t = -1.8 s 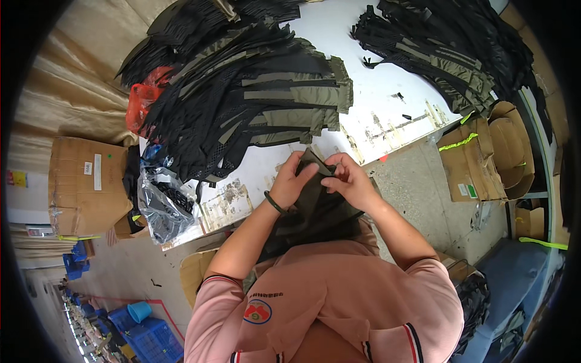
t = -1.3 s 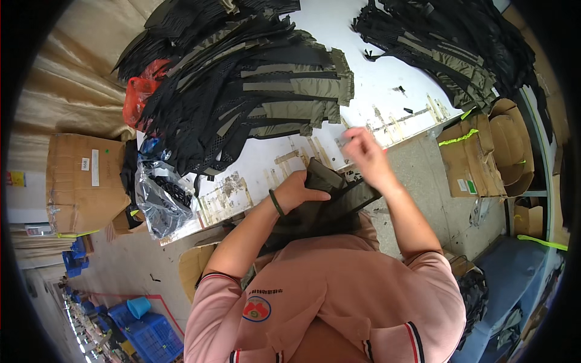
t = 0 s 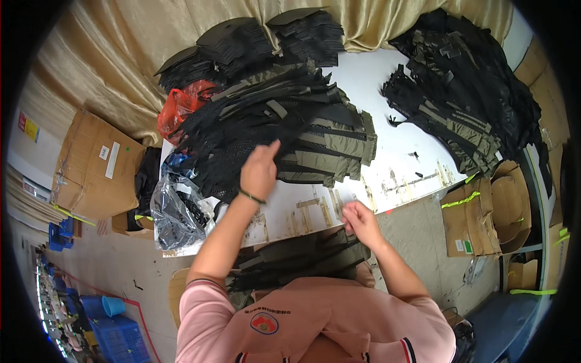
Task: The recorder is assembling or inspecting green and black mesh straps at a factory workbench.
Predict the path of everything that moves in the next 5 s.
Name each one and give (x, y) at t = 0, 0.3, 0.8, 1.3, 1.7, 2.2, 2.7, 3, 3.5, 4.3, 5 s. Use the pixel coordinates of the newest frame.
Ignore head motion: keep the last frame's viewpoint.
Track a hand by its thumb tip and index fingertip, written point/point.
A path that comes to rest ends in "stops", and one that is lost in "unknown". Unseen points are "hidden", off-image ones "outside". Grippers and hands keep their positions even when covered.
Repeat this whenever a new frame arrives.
green and black mesh strap: (289, 127) (312, 186) (283, 221) (274, 234) (284, 231) (271, 233) (268, 231) (268, 231) (267, 228) (305, 166) (309, 174)
left hand: (270, 162)/(279, 144) (282, 210)/(287, 197) (262, 240)/(264, 230) (277, 264)/(276, 257) (200, 267)/(202, 265) (257, 280)/(261, 279) (254, 296)/(256, 294) (261, 294)/(262, 293) (225, 304)/(227, 301) (319, 262)/(324, 263) (301, 280)/(311, 256)
right hand: (344, 212)/(344, 212) (293, 258)/(283, 246) (296, 257)/(290, 249) (286, 212)/(287, 211) (280, 222)/(291, 191) (277, 222)/(271, 206) (275, 227)/(267, 209) (275, 226)/(267, 208) (273, 225)/(276, 215) (314, 161)/(324, 155) (322, 175)/(330, 168)

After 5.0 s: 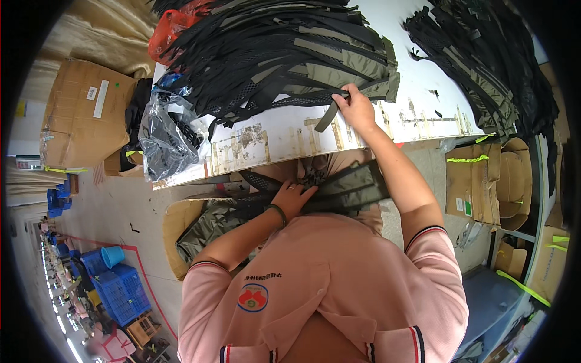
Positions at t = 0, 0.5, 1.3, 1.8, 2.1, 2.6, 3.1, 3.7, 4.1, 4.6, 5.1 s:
green and black mesh strap: (320, 95) (316, 98) (311, 136) (299, 161) (310, 157) (305, 159) (309, 158) (307, 161) (306, 167) (314, 164) (313, 179)
left hand: (301, 213)/(315, 188) (316, 213)/(319, 179) (342, 120)/(343, 116) (335, 132)/(321, 131) (334, 136)/(322, 136) (322, 132)/(324, 125) (329, 137)/(329, 131) (326, 128)/(329, 134) (328, 141)/(330, 142) (311, 175)/(302, 167) (278, 191)/(267, 184)
right hand: (335, 98)/(344, 92) (336, 98)/(345, 92) (363, 113)/(372, 97) (341, 124)/(337, 117) (340, 113)/(341, 120) (342, 138)/(334, 139) (341, 136)/(341, 133) (358, 118)/(360, 119) (333, 144)/(338, 140) (368, 123)/(372, 127) (396, 88)/(405, 92)

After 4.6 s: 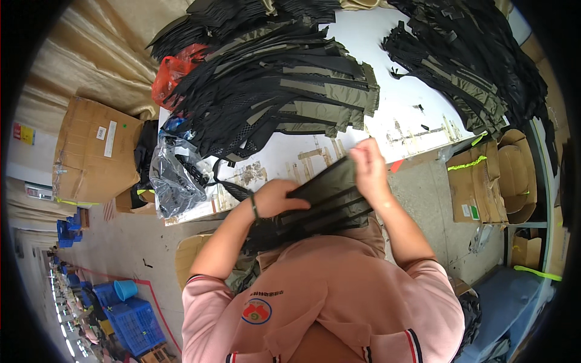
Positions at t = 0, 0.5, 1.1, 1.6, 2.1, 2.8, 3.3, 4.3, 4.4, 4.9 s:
green and black mesh strap: (307, 194) (312, 208) (317, 202) hidden hidden hidden hidden hidden hidden hidden
green and black mesh strap: hidden hidden (305, 132) (314, 183) (306, 185) (310, 189) (307, 193) (311, 210) (318, 203) (312, 210)
left hand: (307, 205)/(299, 198) (281, 222)/(271, 217) (355, 147)/(358, 135) (347, 156)/(342, 154) (347, 172)/(336, 172) (328, 157)/(332, 152) (331, 162)/(332, 169) (300, 239)/(291, 227) (306, 226)/(297, 214) (277, 101)/(282, 85)
right hand: (353, 150)/(358, 153) (379, 111)/(389, 113) (369, 152)/(373, 151) (354, 151)/(358, 139) (351, 148)/(353, 154) (345, 168)/(343, 165) (340, 163)/(344, 167) (380, 166)/(386, 167) (369, 135)/(374, 131) (356, 105)/(351, 96)

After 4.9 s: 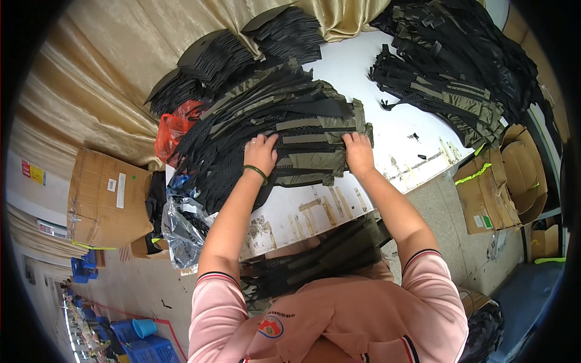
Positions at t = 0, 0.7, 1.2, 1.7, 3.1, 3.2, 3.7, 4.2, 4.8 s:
green and black mesh strap: hidden (291, 112) (281, 162) (323, 216) (325, 227) (324, 233) (314, 236) (306, 240) (328, 244)
left hand: (274, 153)/(277, 137) (287, 124)/(278, 120) (242, 180)/(243, 173) (297, 251)/(310, 249) (327, 218)/(319, 217) (328, 221)/(321, 221) (311, 210)/(320, 209) (320, 209)/(324, 217) (317, 257)/(321, 248)
right hand: (351, 145)/(346, 137) (350, 174)/(345, 163) (326, 180)/(325, 162) (332, 190)/(331, 180) (334, 197)/(338, 201) (329, 208)/(329, 214) (333, 228)/(326, 225) (347, 201)/(345, 197) (372, 192)/(376, 193)

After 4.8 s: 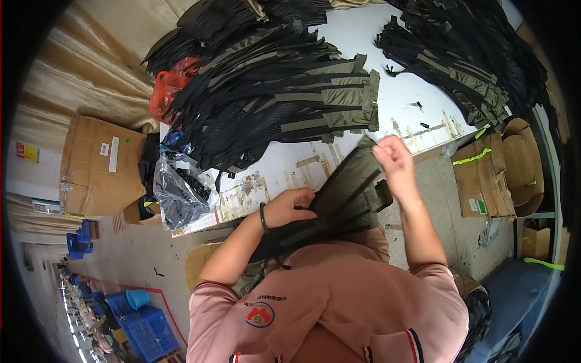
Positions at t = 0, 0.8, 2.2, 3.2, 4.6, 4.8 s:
green and black mesh strap: (325, 201) (325, 221) (329, 211) hidden hidden hidden
green and black mesh strap: hidden hidden (304, 149) (322, 180) (315, 189) (314, 191)
left hand: (313, 216)/(318, 206) (265, 263)/(279, 250) (355, 149)/(358, 135) (354, 152)/(342, 150) (338, 166)/(338, 162) (333, 158)/(334, 167)
right hand: (374, 149)/(378, 151) (392, 177)/(395, 180) (374, 154)/(380, 157) (361, 148)/(361, 139) (348, 166)/(351, 163) (351, 162)/(357, 160)

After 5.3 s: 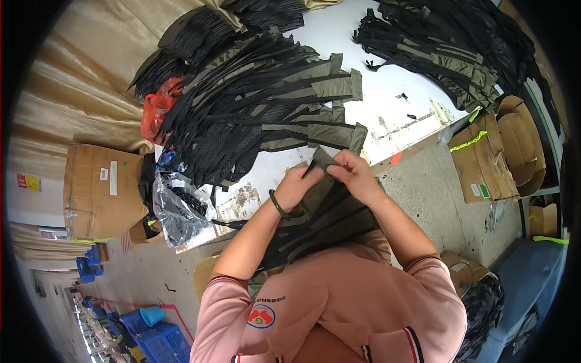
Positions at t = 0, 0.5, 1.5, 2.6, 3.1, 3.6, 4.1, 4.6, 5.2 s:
green and black mesh strap: (307, 200) (312, 198) (313, 221) hidden hidden hidden hidden hidden hidden
green and black mesh strap: (298, 131) (298, 131) (289, 169) (320, 197) (310, 201) (303, 202) (316, 205) (312, 222) (320, 209)
green and black mesh strap: (295, 100) (295, 100) (295, 100) (295, 100) (295, 100) (295, 100) (295, 100) (296, 97) (289, 146)
left hand: (319, 168)/(327, 176) (327, 203)/(330, 196) (336, 160)/(337, 146) (335, 179)/(329, 178) (318, 170)/(323, 165) (326, 174)/(328, 176) (317, 217)/(319, 209) (303, 254)/(290, 248) (338, 158)/(342, 148)
right hand: (328, 171)/(333, 168) (333, 156)/(338, 163) (352, 158)/(352, 150) (342, 158)/(345, 166) (339, 182)/(329, 178) (337, 174)/(343, 168) (358, 173)/(364, 172) (361, 84)/(362, 77) (358, 149)/(362, 147)

